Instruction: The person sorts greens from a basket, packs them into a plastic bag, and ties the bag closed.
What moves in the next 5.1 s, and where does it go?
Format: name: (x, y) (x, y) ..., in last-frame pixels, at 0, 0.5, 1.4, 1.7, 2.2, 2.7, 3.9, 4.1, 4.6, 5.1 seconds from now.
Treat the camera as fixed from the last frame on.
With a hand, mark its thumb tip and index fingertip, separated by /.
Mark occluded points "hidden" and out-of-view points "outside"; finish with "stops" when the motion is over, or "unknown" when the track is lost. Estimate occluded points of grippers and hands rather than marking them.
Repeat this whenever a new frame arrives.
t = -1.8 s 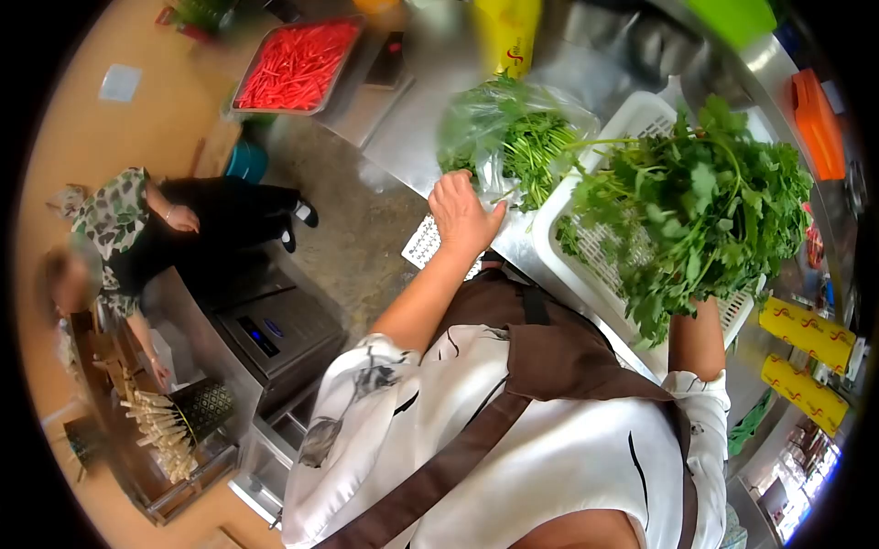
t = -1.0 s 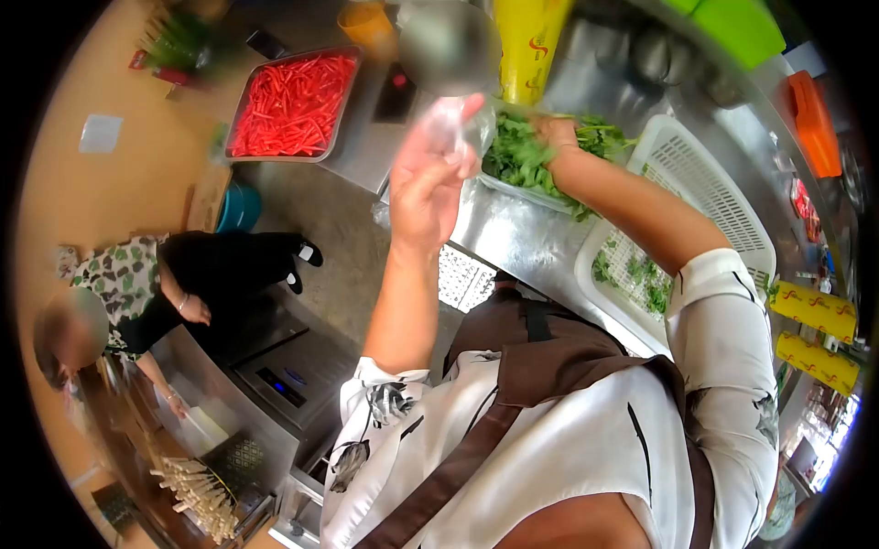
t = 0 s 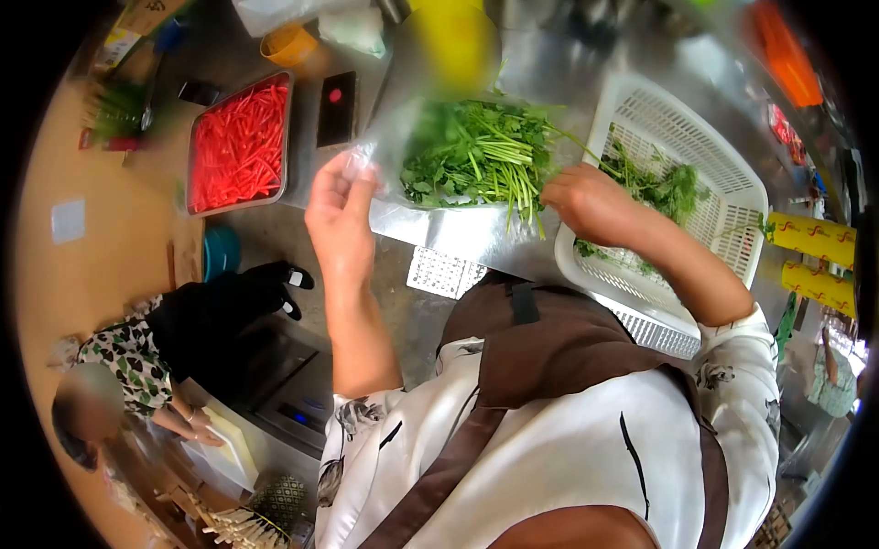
clear plastic bag: (467, 154) (456, 146) (469, 161) (461, 161) (440, 141) stops
large bunch of cilantro: (478, 154) (483, 144) (474, 156) (466, 157) (449, 145) stops
handful of loose cilantro sprigs: (648, 192) (648, 192) (648, 192) (648, 192) (648, 192) (666, 175) (679, 206) (679, 206) (652, 197) (661, 190)
left hand: (370, 171)/(358, 154) (518, 154)/(546, 125) (466, 168)/(474, 149) (462, 179)/(455, 138) (344, 146)/(323, 116) (545, 202)/(549, 173) (569, 208)/(562, 162) (574, 207)/(568, 161) (578, 208)/(574, 165) (584, 208)/(575, 164)
right hand: (562, 204)/(555, 201) (559, 186)/(560, 187) (602, 153)/(600, 146) (562, 164)/(549, 138) (477, 68)/(468, 64) (689, 151)/(685, 150) (774, 278)/(774, 271) (792, 260)/(793, 249) (701, 198)/(704, 171) (677, 223)/(704, 193)

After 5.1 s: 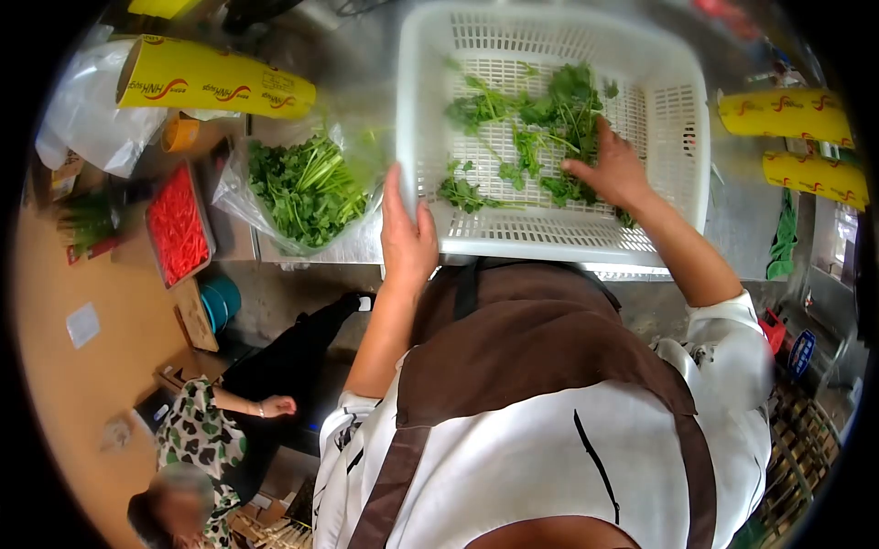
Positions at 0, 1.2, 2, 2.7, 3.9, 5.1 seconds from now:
handful of loose cilantro sprigs: (547, 130) (521, 120) (593, 139) (569, 137) (509, 107) (514, 82)
right hand: (571, 164)/(603, 115) (548, 157)/(539, 97) (642, 88)/(626, 86) (641, 114)/(643, 99) (507, 90)/(521, 81) (543, 100)/(533, 75)

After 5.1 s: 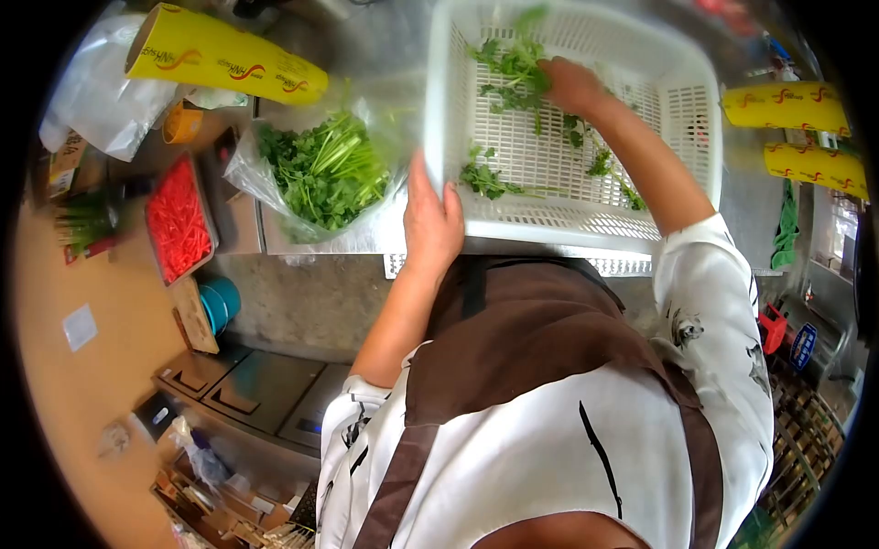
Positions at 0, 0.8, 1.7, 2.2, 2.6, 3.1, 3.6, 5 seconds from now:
clear plastic bag: (319, 169) (319, 169) (319, 169) (319, 169) (319, 169) (319, 169) (319, 169) (294, 192)
handful of loose cilantro sprigs: (522, 71) (489, 153) (637, 144) (639, 138) (668, 128) (670, 130) (638, 122) (300, 186)
left hand: (448, 186)/(418, 149) (451, 184)/(422, 147) (448, 186)/(423, 150) (448, 186)/(423, 149) (448, 186)/(423, 149) (450, 184)/(424, 147) (393, 215)/(354, 182) (223, 242)/(212, 239)
right hand: (551, 88)/(540, 64) (499, 174)/(497, 158) (632, 169)/(640, 150) (621, 154)/(626, 145) (657, 129)/(658, 114) (655, 121)/(663, 112) (634, 122)/(639, 109) (325, 141)/(325, 119)

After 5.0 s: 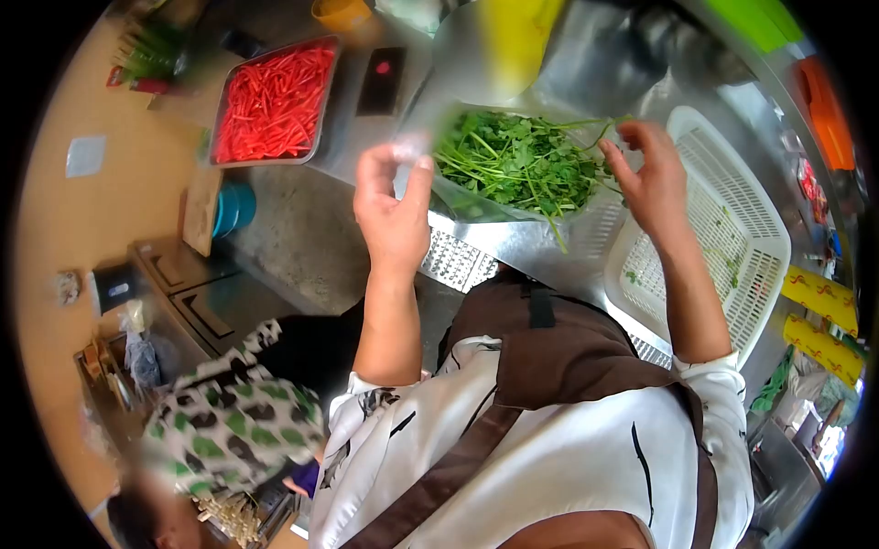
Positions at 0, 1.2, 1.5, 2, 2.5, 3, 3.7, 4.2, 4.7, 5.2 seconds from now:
clear plastic bag: (511, 165) (516, 162) (503, 159) (510, 160) (509, 153) (532, 163) (532, 167) (541, 175) (558, 234) (568, 245)
left hand: (426, 161)/(409, 148) (565, 183)/(572, 162) (572, 181)/(575, 159) (553, 169)/(565, 156) (564, 171)/(562, 162) (536, 187)/(535, 157) (567, 202)/(564, 183) (490, 165)/(495, 159) (556, 225)/(579, 209) (546, 272)/(564, 227)
right hand: (599, 154)/(605, 136) (623, 152)/(614, 138) (598, 179)/(606, 161) (632, 154)/(626, 149) (628, 176)/(629, 157) (639, 174)/(636, 156) (638, 191)/(632, 172) (624, 195)/(604, 180) (583, 218)/(573, 173) (652, 228)/(623, 214)

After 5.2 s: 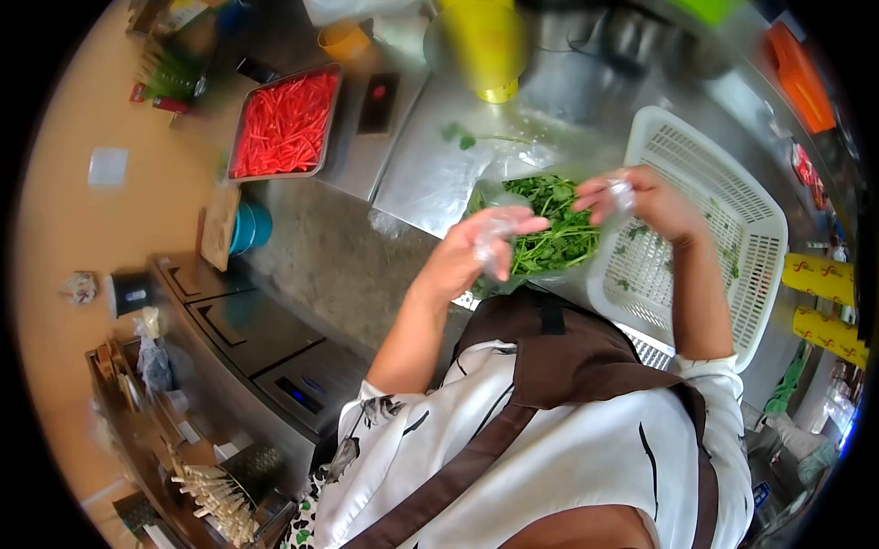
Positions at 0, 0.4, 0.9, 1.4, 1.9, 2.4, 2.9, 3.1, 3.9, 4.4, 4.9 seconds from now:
clear plastic bag: (538, 231) (510, 229) (517, 222) (533, 216) (527, 234) (517, 235) (510, 232) (510, 227) (525, 219) (555, 237) (553, 244)
single cilantro sprig: (467, 137) (457, 134) (477, 96) hidden hidden hidden hidden hidden hidden hidden hidden
left hand: (503, 244)/(525, 208) (456, 246)/(452, 190) (465, 237)/(447, 181) (477, 236)/(481, 208) (549, 231)/(552, 212) (544, 216)/(553, 211) (540, 221)/(547, 213) (536, 228)/(538, 209) (495, 240)/(482, 252) (545, 227)/(543, 173) (556, 198)/(561, 189)
right hand: (611, 201)/(583, 193) (495, 124)/(492, 118) (501, 117)/(500, 108) (605, 204)/(623, 195) (576, 213)/(554, 208) (531, 215)/(523, 189) (541, 214)/(544, 190) (544, 220)/(544, 194) (560, 151)/(555, 129) (568, 164)/(564, 152) (577, 207)/(570, 171)

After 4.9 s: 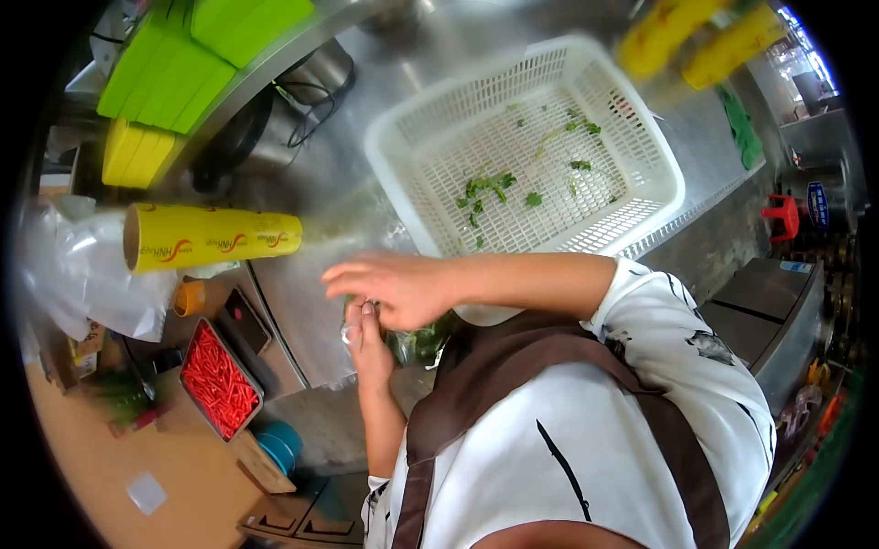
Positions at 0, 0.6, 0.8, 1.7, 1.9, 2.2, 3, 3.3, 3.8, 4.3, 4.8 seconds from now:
clear plastic bag: (405, 329) (389, 310) (396, 318) (407, 325) (400, 323) (382, 325) stops
small cilantro scraps: (486, 189) (486, 189) (486, 189) (486, 189) (486, 189) (486, 189) (504, 180) (493, 193) (478, 209) (494, 273) (456, 212)
left hand: (369, 305)/(370, 288) (377, 330)/(372, 321) (381, 331)/(371, 325) (383, 327)/(377, 325) (386, 342)/(383, 338) (397, 352)/(342, 330) (489, 223)/(468, 204) (483, 225)/(463, 212) (456, 267)/(444, 256) (449, 279)/(438, 266) (432, 287)/(419, 267)
right hand: (373, 313)/(336, 307) (398, 338)/(373, 337) (381, 321)/(359, 313) (381, 318)/(364, 311) (391, 308)/(380, 303) (570, 167)/(570, 144) (560, 160)/(546, 157) (528, 196)/(522, 194) (498, 200)/(488, 193) (516, 263)/(506, 261) (468, 215)/(465, 209)

